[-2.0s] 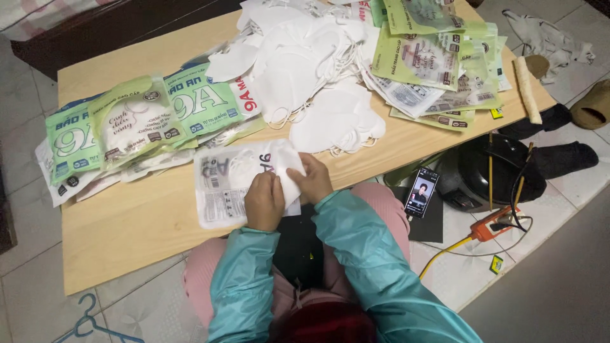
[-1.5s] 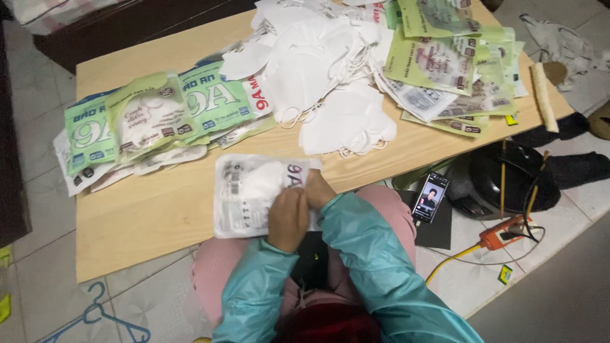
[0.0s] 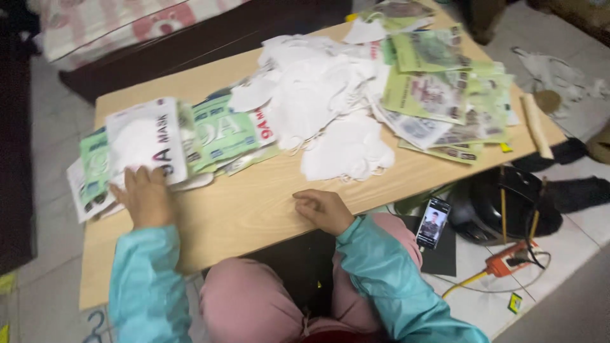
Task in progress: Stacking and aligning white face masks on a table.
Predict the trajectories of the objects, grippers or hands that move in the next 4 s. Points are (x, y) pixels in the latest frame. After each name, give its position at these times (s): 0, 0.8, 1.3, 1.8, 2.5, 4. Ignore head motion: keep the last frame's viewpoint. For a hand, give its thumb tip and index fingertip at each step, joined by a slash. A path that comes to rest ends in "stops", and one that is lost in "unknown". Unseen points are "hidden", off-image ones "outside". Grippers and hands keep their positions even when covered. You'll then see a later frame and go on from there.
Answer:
stack of white face masks: hidden (325, 154) (294, 147) (303, 173) (299, 173) (298, 178)
left hand: (158, 187)/(159, 174) (274, 156)/(274, 151) (270, 148)/(267, 143) (280, 170)/(278, 161) (267, 161)/(265, 156) (280, 167)/(277, 165)
right hand: (297, 209)/(295, 195) (341, 148)/(338, 142) (314, 147)/(318, 141) (327, 156)/(323, 147) (314, 157)/(311, 145) (320, 155)/(321, 151)

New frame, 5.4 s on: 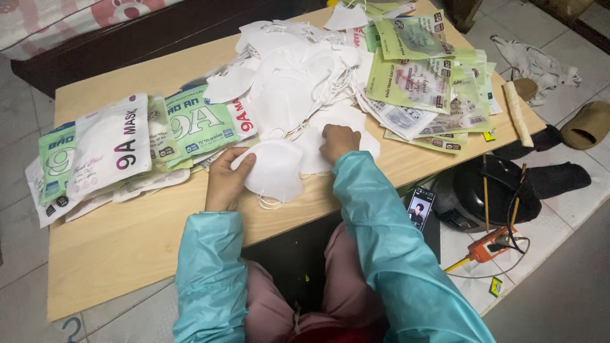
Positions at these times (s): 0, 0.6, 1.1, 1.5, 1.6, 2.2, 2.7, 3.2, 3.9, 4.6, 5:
stack of white face masks: (274, 170) (278, 166) (256, 154) (264, 162) (267, 165) (271, 168) (276, 161) (273, 171) (263, 168) stops
white face mask: (324, 143) (280, 155) hidden hidden hidden hidden hidden hidden hidden hidden hidden
white face mask: hidden hidden (331, 136) (328, 135) (326, 134) (328, 134) (280, 153) hidden hidden hidden hidden
white face mask: hidden hidden hidden hidden hidden hidden hidden hidden (331, 131) (329, 130) (298, 129)
left hand: (252, 154)/(248, 149) (252, 151)/(250, 152) (230, 146)/(222, 140) (238, 147)/(229, 137) (245, 150)/(238, 139) (252, 152)/(247, 144) (247, 149)/(240, 147) (244, 149)/(223, 132) (245, 162)/(247, 149) (246, 158)/(247, 148) (247, 145)/(247, 145)
right hand: (326, 147)/(326, 136) (299, 155)/(299, 144) (349, 118)/(354, 110) (338, 132)/(349, 117) (337, 133)/(345, 124) (339, 133)/(346, 130) (305, 138)/(307, 131) (275, 151)/(278, 127) (332, 137)/(345, 125) (337, 140)/(337, 134) (313, 138)/(310, 133)

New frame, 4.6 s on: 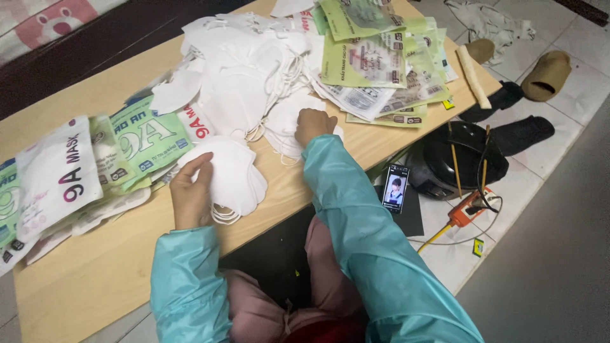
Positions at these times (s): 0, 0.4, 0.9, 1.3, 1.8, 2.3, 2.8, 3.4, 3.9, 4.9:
white face mask: (291, 121) (257, 126) hidden hidden hidden hidden hidden hidden hidden hidden
white face mask: hidden hidden (287, 124) (290, 125) (247, 151) hidden hidden hidden hidden hidden
white face mask: hidden hidden hidden hidden (297, 117) (290, 124) (285, 119) (227, 159) hidden hidden
white face mask: hidden hidden hidden hidden hidden hidden hidden (300, 120) (291, 125) (277, 116)
left hand: (207, 164)/(206, 155) (203, 152)/(205, 151) (204, 163)/(193, 149) (211, 165)/(210, 153) (192, 149)/(207, 151) (203, 162)/(178, 146) (205, 161)/(204, 149) (201, 153)/(204, 152) (202, 161)/(182, 144) (196, 154)/(196, 149)
right hand: (301, 130)/(300, 124) (274, 133)/(270, 128) (285, 133)/(287, 117) (306, 135)/(303, 128) (272, 149)/(267, 142) (301, 125)/(310, 107) (300, 116)/(303, 103) (252, 154)/(250, 143) (310, 126)/(319, 104) (290, 116)/(294, 112)

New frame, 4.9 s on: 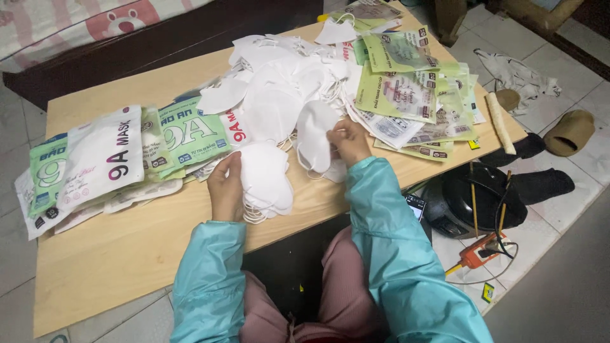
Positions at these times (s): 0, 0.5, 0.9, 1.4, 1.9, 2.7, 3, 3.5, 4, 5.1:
stack of white face masks: (264, 178) (271, 178) (265, 175) (266, 177) (271, 186) (273, 179) (269, 175) (263, 191) (244, 194) (266, 178)
white face mask: (315, 133) (270, 161) hidden hidden hidden hidden hidden hidden hidden hidden
white face mask: hidden (336, 138) (323, 143) (322, 140) (275, 164) hidden hidden hidden hidden hidden
white face mask: hidden hidden hidden hidden (338, 137) (325, 142) (324, 133) (278, 163) hidden hidden
left hand: (236, 157)/(236, 152) (245, 158)/(245, 156) (237, 161)/(230, 151) (238, 164)/(239, 154) (242, 152)/(246, 153) (245, 163)/(241, 155) (240, 164)/(233, 148) (240, 164)/(234, 158) (234, 171)/(228, 162) (209, 160)/(230, 152)
right hand: (327, 135)/(330, 132) (295, 160)/(296, 158) (335, 150)/(347, 133) (336, 136)/(338, 134) (294, 159)/(293, 152) (348, 138)/(350, 137) (347, 119)/(344, 115) (285, 152)/(284, 150) (280, 163)/(282, 123) (270, 196)/(269, 171)

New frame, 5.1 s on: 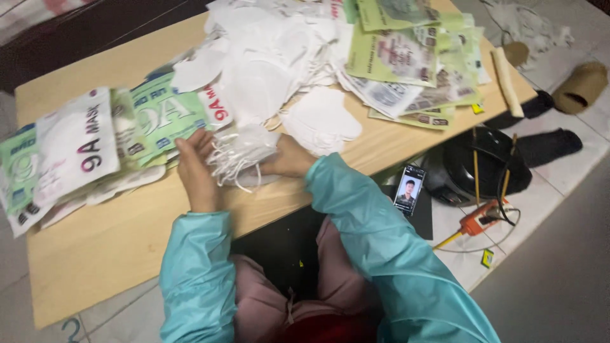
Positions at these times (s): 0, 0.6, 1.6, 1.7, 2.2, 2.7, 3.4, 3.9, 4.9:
stack of white face masks: (243, 154) (244, 154) (224, 160) (224, 160) (240, 158) (197, 149) (202, 151) (209, 154) (208, 155)
left hand: (176, 140)/(203, 130) (184, 143)/(205, 132) (193, 146)/(216, 141) (194, 145)/(215, 144) (249, 198)/(233, 146) (194, 144)/(174, 130) (180, 136)/(194, 134) (178, 137)/(188, 135) (176, 135)/(187, 131)
right hand: (248, 173)/(247, 147) (249, 171)/(251, 150) (232, 170)/(232, 156) (234, 175)/(233, 157) (246, 163)/(258, 151) (224, 143)/(230, 115) (238, 124)/(228, 119) (239, 132)/(233, 122) (234, 135)/(227, 125)

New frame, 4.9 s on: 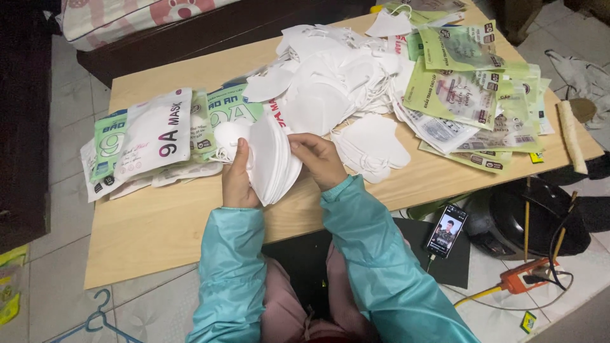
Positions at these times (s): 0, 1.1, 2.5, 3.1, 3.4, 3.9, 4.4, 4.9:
left hand: (245, 134)/(252, 133) (244, 138)/(258, 137) (263, 126)/(275, 125) (258, 128)/(272, 125) stops
right hand: (291, 142)/(287, 133) (280, 155)/(279, 140) (293, 150)/(289, 132) (289, 165)/(291, 130) (293, 151)/(291, 132) (300, 141)/(298, 115) (296, 145)/(293, 129) (301, 140)/(293, 128)

